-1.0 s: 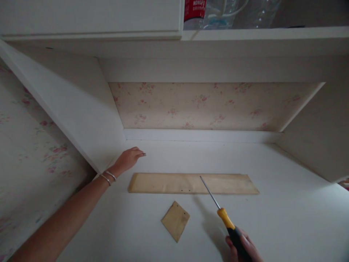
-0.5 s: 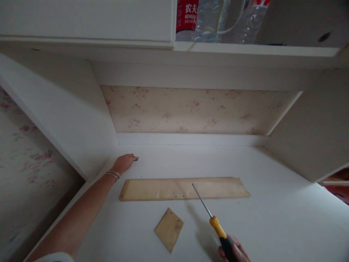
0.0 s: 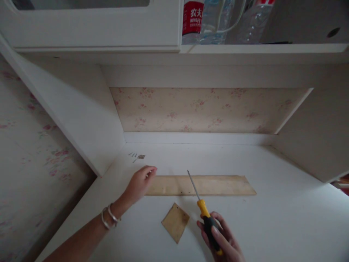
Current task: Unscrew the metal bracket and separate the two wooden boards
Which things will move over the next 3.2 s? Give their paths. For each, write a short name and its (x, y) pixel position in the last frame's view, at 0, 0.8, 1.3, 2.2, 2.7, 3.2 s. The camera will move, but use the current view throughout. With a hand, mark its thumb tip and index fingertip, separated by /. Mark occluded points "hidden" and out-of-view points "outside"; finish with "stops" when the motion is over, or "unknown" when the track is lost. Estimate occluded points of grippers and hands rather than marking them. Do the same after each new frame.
long wooden board: (192, 186) (190, 187) (189, 182) (160, 145) stops
small square wooden board: (176, 222) (176, 222) (176, 222) (176, 222) (176, 222) (173, 215)
left hand: (155, 171)/(157, 171) (117, 181)/(118, 174) (113, 179)/(113, 175) (113, 177)/(114, 172) (112, 176)/(114, 172) (114, 177)/(116, 171)

